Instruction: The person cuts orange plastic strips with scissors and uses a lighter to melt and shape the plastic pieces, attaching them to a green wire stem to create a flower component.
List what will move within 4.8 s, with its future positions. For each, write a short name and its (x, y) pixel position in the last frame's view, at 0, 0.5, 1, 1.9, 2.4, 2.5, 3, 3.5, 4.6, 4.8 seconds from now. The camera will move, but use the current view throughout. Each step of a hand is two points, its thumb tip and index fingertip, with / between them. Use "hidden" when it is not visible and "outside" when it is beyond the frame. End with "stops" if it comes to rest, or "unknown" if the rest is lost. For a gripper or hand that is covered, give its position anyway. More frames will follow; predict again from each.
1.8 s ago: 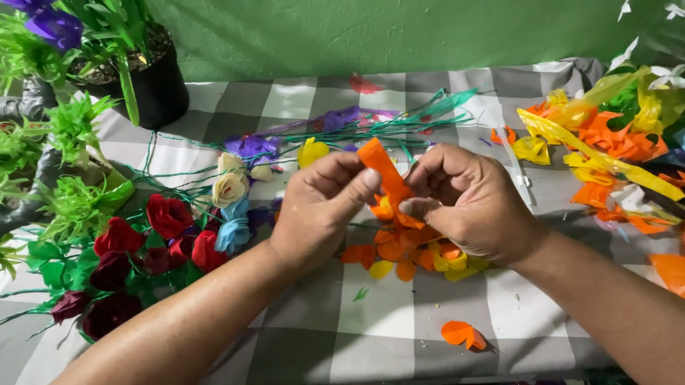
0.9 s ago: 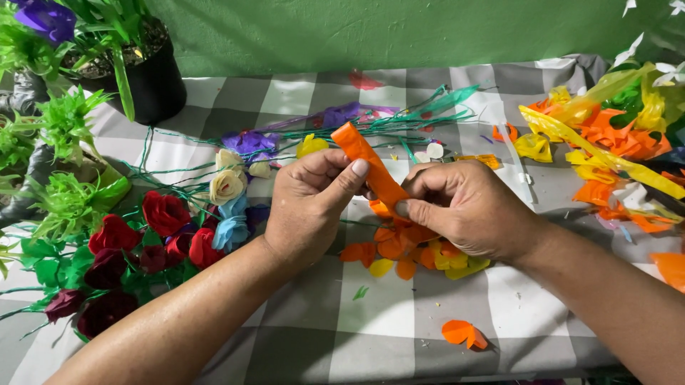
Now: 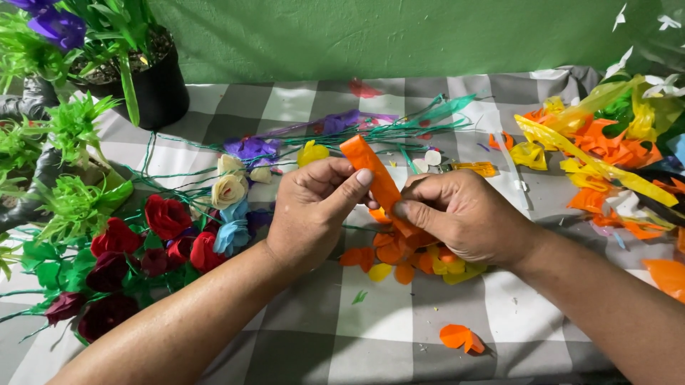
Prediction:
folded orange plastic strip: (378, 184) (376, 203) (383, 222) (371, 195) (374, 203) (374, 204) (372, 208) (381, 221) (381, 235) (385, 244)
yellow-handled scissors: hidden (468, 228) (468, 228) (468, 228) (478, 229) (478, 229) (477, 222) (505, 208) (459, 230) (453, 231)
left hand: (365, 172)/(368, 177) (366, 180)/(364, 186) (376, 202)/(374, 212) (359, 176)/(362, 188) (364, 182)/(361, 192) (361, 181)/(358, 192) (363, 188)/(360, 193) (377, 197)/(369, 215) (385, 217)/(367, 232) (390, 225)/(370, 238)
right hand: (396, 206)/(396, 232) (430, 197)/(425, 200) (515, 173)/(513, 170) (505, 222)/(479, 220) (511, 223)/(483, 228) (506, 228)/(478, 226) (511, 222)/(489, 224) (528, 218)/(480, 191) (502, 255)/(457, 239) (495, 253)/(451, 243)

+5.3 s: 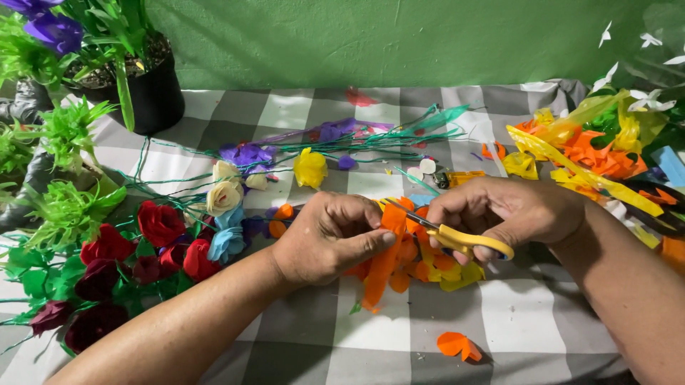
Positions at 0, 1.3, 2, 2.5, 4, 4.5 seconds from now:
folded orange plastic strip: (385, 252) (386, 222) (385, 198) (382, 194) (393, 207) (394, 204)
yellow-handled scissors: (445, 233) (491, 176) stops
left hand: (392, 237)/(373, 245) (384, 203)/(381, 218) (377, 198)/(370, 209) (366, 185)/(357, 190) (392, 223)/(387, 232) (390, 222)/(388, 225)
right hand: (479, 259)/(441, 248) (493, 179)/(511, 191) (402, 225)/(424, 233) (412, 228)/(409, 211) (400, 218)/(411, 221) (401, 217)/(402, 208)

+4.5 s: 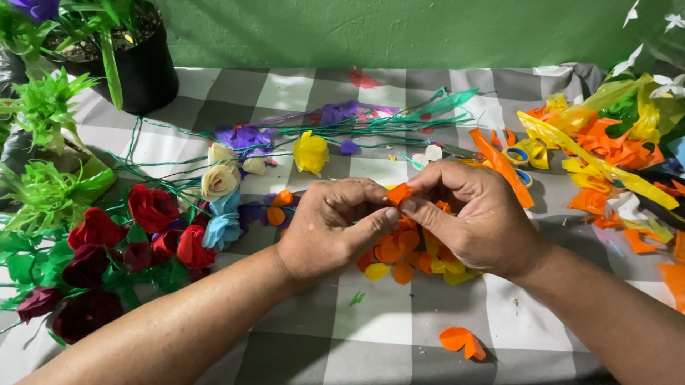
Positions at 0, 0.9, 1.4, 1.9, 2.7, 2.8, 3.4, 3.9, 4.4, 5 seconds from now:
folded orange plastic strip: (399, 195) (400, 207) (390, 202) (389, 201) (381, 195) (381, 195) (384, 200) (385, 204) (384, 200) (396, 207)
yellow-handled scissors: (510, 163) (510, 163) (515, 163) (511, 171) (480, 168) (458, 200) (428, 217) (425, 219) (435, 182) (436, 194)
left hand: (395, 213)/(393, 217) (399, 214)/(386, 225) (384, 201)/(379, 218) (386, 196)/(383, 203) (375, 192)/(373, 205) (375, 190)/(371, 204) (380, 193)/(375, 208) (381, 197)/(380, 210) (380, 192)/(377, 205) (389, 205)/(391, 207)
right hand: (407, 208)/(408, 199) (409, 206)/(409, 208) (534, 160)/(534, 166) (515, 179)/(506, 157) (491, 180)/(469, 156) (478, 212)/(446, 179) (456, 241)/(435, 222) (454, 234)/(435, 226) (438, 196)/(432, 173) (406, 221)/(415, 194)

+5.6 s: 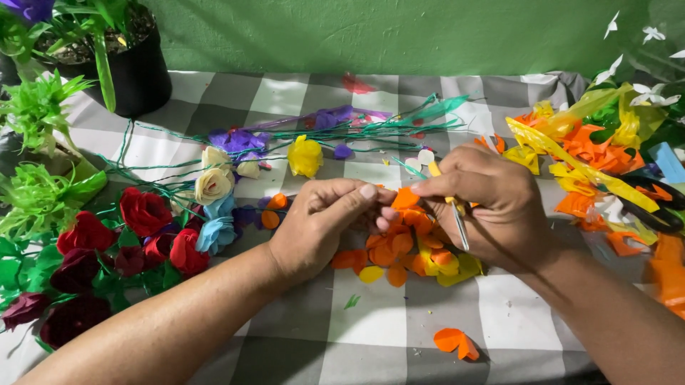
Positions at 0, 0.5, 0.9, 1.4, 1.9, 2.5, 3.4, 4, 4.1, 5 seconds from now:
folded orange plastic strip: (407, 201) (405, 211) (398, 189) (348, 143) (352, 148) (357, 151) (359, 152) (365, 155) (366, 156) (369, 163)
yellow-handled scissors: (451, 201) (445, 223) (448, 197) (411, 213) (407, 215) (402, 215) (400, 213) (411, 216) (412, 217) (421, 216)
left hand: (372, 191)/(396, 201) (396, 220)/(395, 235) (393, 206)/(393, 216) (349, 162)/(357, 166) (352, 167)/(359, 170) (358, 171)/(368, 177) (358, 171)/(369, 178) (363, 176)/(371, 185) (363, 177)/(371, 183) (359, 178)/(366, 182)
right hand: (423, 190)/(416, 191) (437, 219)/(409, 206) (420, 208)/(416, 209) (424, 230)/(397, 205) (406, 252)/(396, 230) (402, 247)/(396, 233) (408, 245)/(396, 231) (412, 246)/(416, 243) (420, 242)/(421, 243) (432, 243)/(419, 233)

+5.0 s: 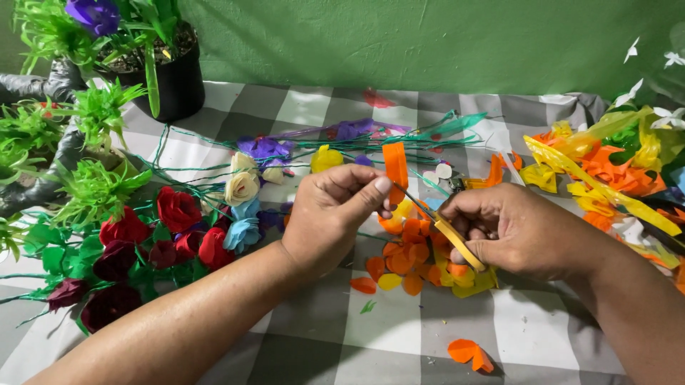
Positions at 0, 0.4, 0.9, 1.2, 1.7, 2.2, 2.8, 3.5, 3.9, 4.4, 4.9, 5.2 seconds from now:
folded orange plastic strip: (396, 171) (389, 183) (392, 186) (392, 183) (390, 168) (387, 161) (386, 159) (386, 161) (386, 163) (385, 162) (386, 168) (390, 171)
yellow-handled scissors: (442, 226) (440, 231) (440, 232) (440, 230) (435, 223) (426, 218) (420, 214) (415, 213) (414, 214) (420, 215) (429, 220) (431, 221)
left hand: (387, 185)/(392, 189) (385, 185)/(391, 201) (386, 186)/(390, 203) (386, 185)/(389, 205) (382, 175)/(394, 195) (379, 171)/(392, 183) (382, 169)/(393, 180) (385, 172)/(394, 186) (385, 174)/(392, 184) (382, 174)/(389, 186) (384, 178)/(386, 192) (388, 181)/(386, 198)
right hand: (452, 252)/(439, 242) (465, 252)/(443, 252) (463, 259)/(447, 256) (463, 254)/(447, 252) (450, 249)/(435, 246) (433, 243)/(418, 233) (426, 232)/(407, 216) (426, 236)/(405, 221) (429, 240)/(406, 224) (420, 238)/(407, 223) (441, 244)/(425, 239) (455, 248)/(442, 246)

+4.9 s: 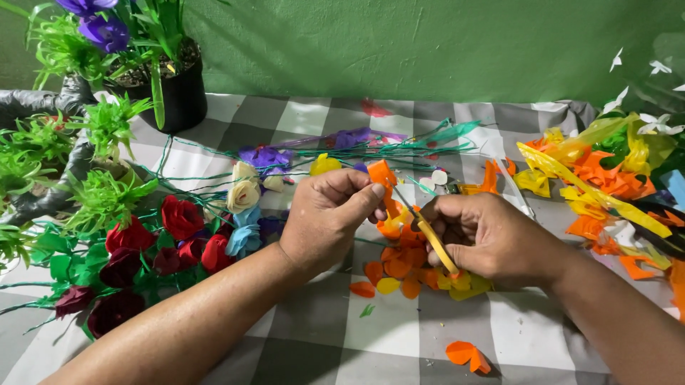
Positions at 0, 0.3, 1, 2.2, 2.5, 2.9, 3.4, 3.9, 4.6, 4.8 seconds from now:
folded orange plastic strip: (382, 179) (386, 182) (387, 187) (396, 199) (398, 200) (400, 196) (396, 203) (399, 203) (398, 194) (400, 194)
left hand: (381, 188)/(382, 202) (384, 191)/(382, 208) (384, 195)/(381, 211) (393, 204)/(394, 222) (395, 207)/(396, 226) (381, 192)/(385, 193) (382, 194)/(383, 187) (380, 189)/(386, 198) (379, 187)/(381, 200) (379, 188)/(380, 201)
right hand: (437, 252)/(422, 247) (452, 256)/(438, 254) (442, 261)/(438, 255) (459, 256)/(430, 254) (442, 267)/(424, 254) (439, 261)/(422, 246) (441, 264)/(428, 255) (454, 252)/(438, 254) (446, 258)/(439, 257) (453, 253)/(446, 257)

